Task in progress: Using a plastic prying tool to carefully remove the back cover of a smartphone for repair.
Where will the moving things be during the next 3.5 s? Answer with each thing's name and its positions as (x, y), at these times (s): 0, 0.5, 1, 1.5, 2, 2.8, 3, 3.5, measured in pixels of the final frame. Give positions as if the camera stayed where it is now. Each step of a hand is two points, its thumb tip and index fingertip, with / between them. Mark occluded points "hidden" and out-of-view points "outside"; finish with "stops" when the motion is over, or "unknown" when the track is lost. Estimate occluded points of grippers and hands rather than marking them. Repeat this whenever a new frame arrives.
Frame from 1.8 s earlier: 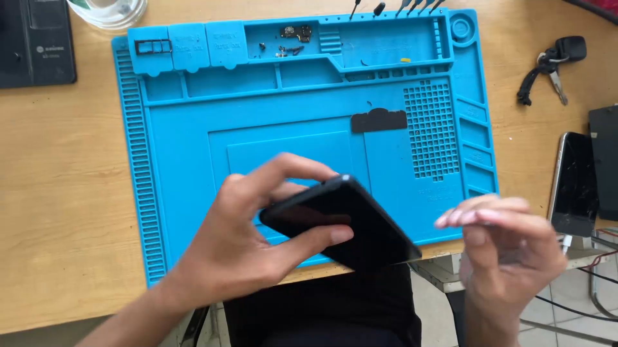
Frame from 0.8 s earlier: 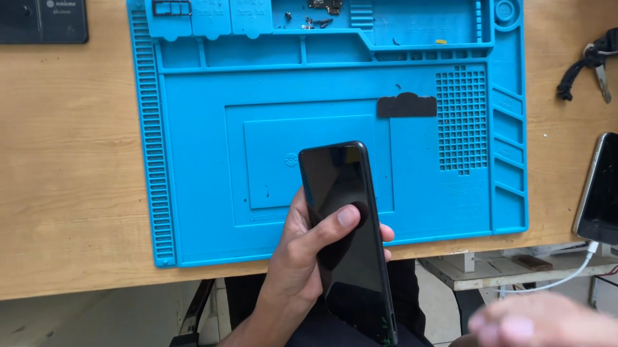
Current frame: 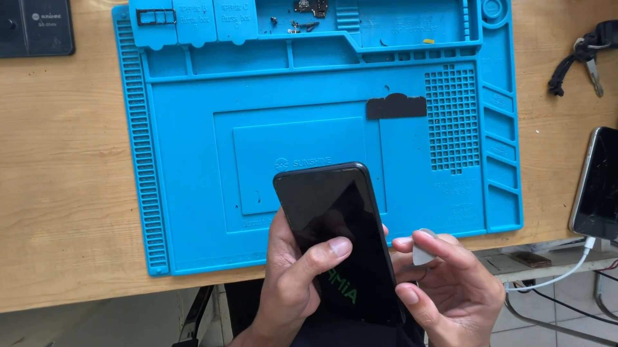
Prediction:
black smartphone: (340, 245) (352, 258) (359, 258) (362, 263) (338, 273) outside (357, 331) (348, 323)
white plastic prying pick: (422, 255) (422, 246) (417, 256) (428, 271) (456, 283) (443, 334) (411, 328) (414, 323)
left hand: (345, 243)/(348, 200) (355, 254)/(352, 205) (358, 253)/(353, 176) (390, 300)/(364, 210) (362, 295)/(362, 237) outside/(426, 324) outside/(414, 298) outside/(409, 292)
right hand: (398, 284)/(419, 234) (400, 278)/(416, 226) (420, 276)/(417, 233) (429, 282)/(449, 249) (454, 284)/(455, 267) outside/(460, 321) outside/(430, 318) (436, 336)/(432, 315)

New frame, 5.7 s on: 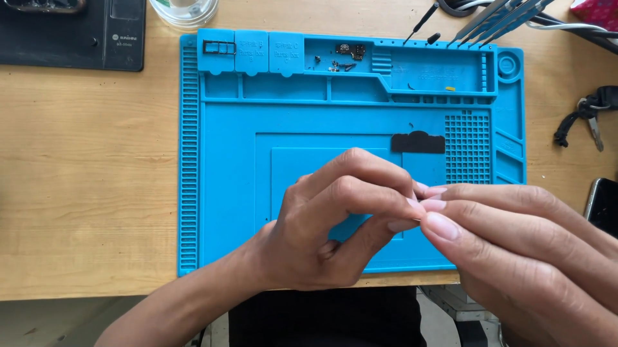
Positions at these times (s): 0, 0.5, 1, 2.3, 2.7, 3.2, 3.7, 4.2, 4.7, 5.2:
black smartphone: hidden hidden (376, 229) (395, 247) (392, 245) (390, 250) (396, 248) (402, 266) (324, 193) (386, 149)
white plastic prying pick: hidden hidden (431, 282) (458, 297) (443, 298) (438, 304) (489, 298) (503, 305) (469, 249) (445, 210)
left hand: (407, 222)/(413, 210) (402, 225)/(419, 231) (424, 285)/(429, 269) (432, 286)/(455, 284) (437, 303)/(441, 289) (431, 313)/(439, 295) (434, 280)/(429, 235) (420, 288)/(447, 251) (287, 123)/(317, 89) (399, 189)/(355, 96)

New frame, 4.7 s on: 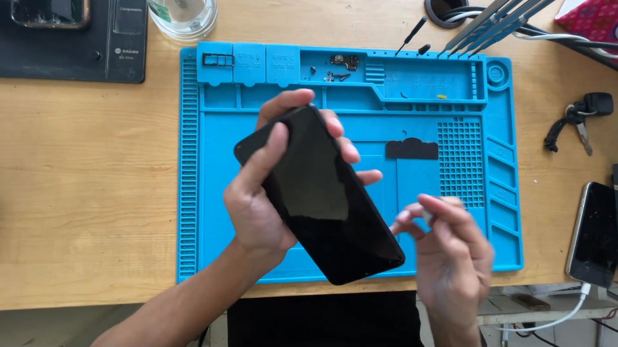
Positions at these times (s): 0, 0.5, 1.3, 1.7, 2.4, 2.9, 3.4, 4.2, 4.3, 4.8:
black smartphone: (319, 198) (379, 155) (368, 174) (360, 153) (337, 145) (334, 151) (336, 157) (352, 163) stops
white plastic prying pick: (461, 251) (437, 213) (425, 233) (449, 231) (451, 248) (432, 242) (423, 245) (412, 245) (410, 242) (415, 244)
left hand: (282, 131)/(310, 99) (390, 193)/(348, 104) (392, 213)/(360, 123) (391, 207)/(351, 124) (403, 237)/(402, 193) (402, 242)/(405, 212) (401, 255)/(404, 227) (402, 253)/(400, 221) (400, 250)/(400, 221) (403, 248)/(404, 216)
right hand: (441, 227)/(423, 201) (412, 237)/(426, 209) (391, 255)/(407, 229) (452, 242)/(451, 210) (449, 254)/(458, 247) (435, 241)/(443, 233) (430, 246)/(432, 234) (418, 247)/(424, 243) (416, 245)/(421, 241) (424, 242)/(426, 241)

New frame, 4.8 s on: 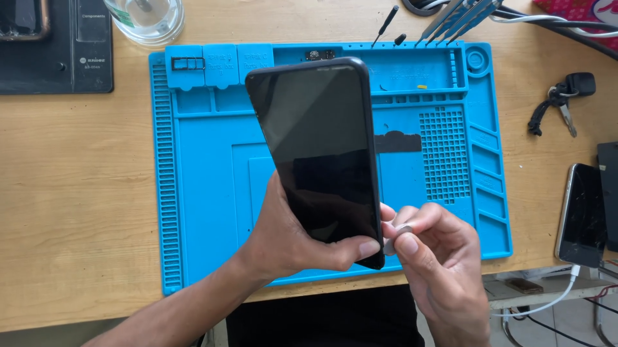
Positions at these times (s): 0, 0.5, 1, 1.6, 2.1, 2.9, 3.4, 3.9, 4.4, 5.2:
black smartphone: (321, 160) (311, 164) (297, 161) (276, 197) (286, 264) (258, 230) (263, 223) (281, 303) (295, 299) (279, 278)
white plastic prying pick: (396, 240) (408, 259) (393, 242) (394, 251) (395, 242) (407, 266) (395, 253) (390, 258) (389, 242) (387, 253)
left hand: (380, 247)/(379, 214) (385, 251)/(386, 221) (377, 231)/(374, 211) (380, 238)/(372, 215) (399, 250)/(374, 231) (382, 263)/(353, 229) (383, 250)/(352, 218) (391, 268)/(368, 247) (396, 266)/(381, 239) (391, 278)/(375, 245)
right hand: (404, 238)/(406, 237) (407, 261)/(424, 260) (390, 240)/(407, 248) (389, 249)/(400, 257) (389, 242)/(400, 242) (410, 268)/(423, 267) (389, 251)/(404, 258) (387, 259)/(398, 265) (382, 253)/(397, 250) (392, 255)/(402, 259)

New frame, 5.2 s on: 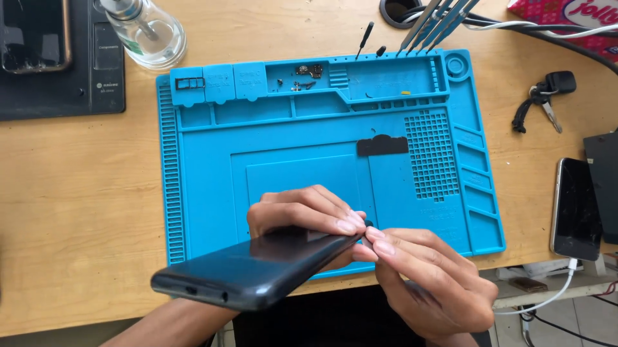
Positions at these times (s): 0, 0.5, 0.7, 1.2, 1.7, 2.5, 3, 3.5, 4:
black smartphone: (266, 264) (296, 190) (295, 190) (294, 210) (295, 182) (310, 154) (292, 166) (303, 171) (306, 168)
white plastic prying pick: (368, 243) (366, 204) (365, 204) (362, 199) (367, 205) (351, 199) (341, 196) (353, 196) (352, 181)
left hand: (368, 263)/(350, 231) (368, 220)/(355, 186) (366, 222)/(357, 191) (373, 234)/(347, 204) (367, 225)/(359, 194) (322, 158)/(294, 105) (328, 170)/(267, 131) (341, 176)/(279, 137) (337, 176)/(286, 139)
right hand: (374, 245)/(380, 247) (365, 210)/(373, 212) (364, 212)/(374, 213) (361, 216)/(367, 210) (365, 211)/(374, 208) (351, 192)/(360, 193) (337, 198)/(341, 197) (347, 195)/(352, 197) (342, 180)/(352, 178)

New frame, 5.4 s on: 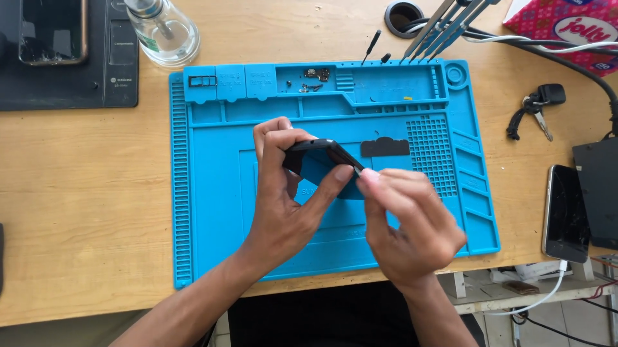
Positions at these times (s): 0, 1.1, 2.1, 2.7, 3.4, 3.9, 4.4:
black smartphone: (324, 166) (322, 169) (319, 167) (319, 170) (323, 167) (320, 165) (334, 208)
white plastic prying pick: (358, 173) (351, 172) (368, 190) (367, 191) (379, 202) (381, 199) (397, 225)
left hand: (347, 172)/(315, 140) (355, 187)/(321, 149) (348, 170)/(291, 140) (347, 177)/(291, 148) (340, 169)/(285, 139) (334, 166)/(279, 140) (317, 225)/(290, 206)
right hand: (365, 178)/(367, 179) (345, 169)/(354, 174) (367, 185)/(370, 183) (363, 193)/(370, 196) (375, 203)/(380, 203) (379, 198)/(381, 196) (400, 224)/(398, 218)

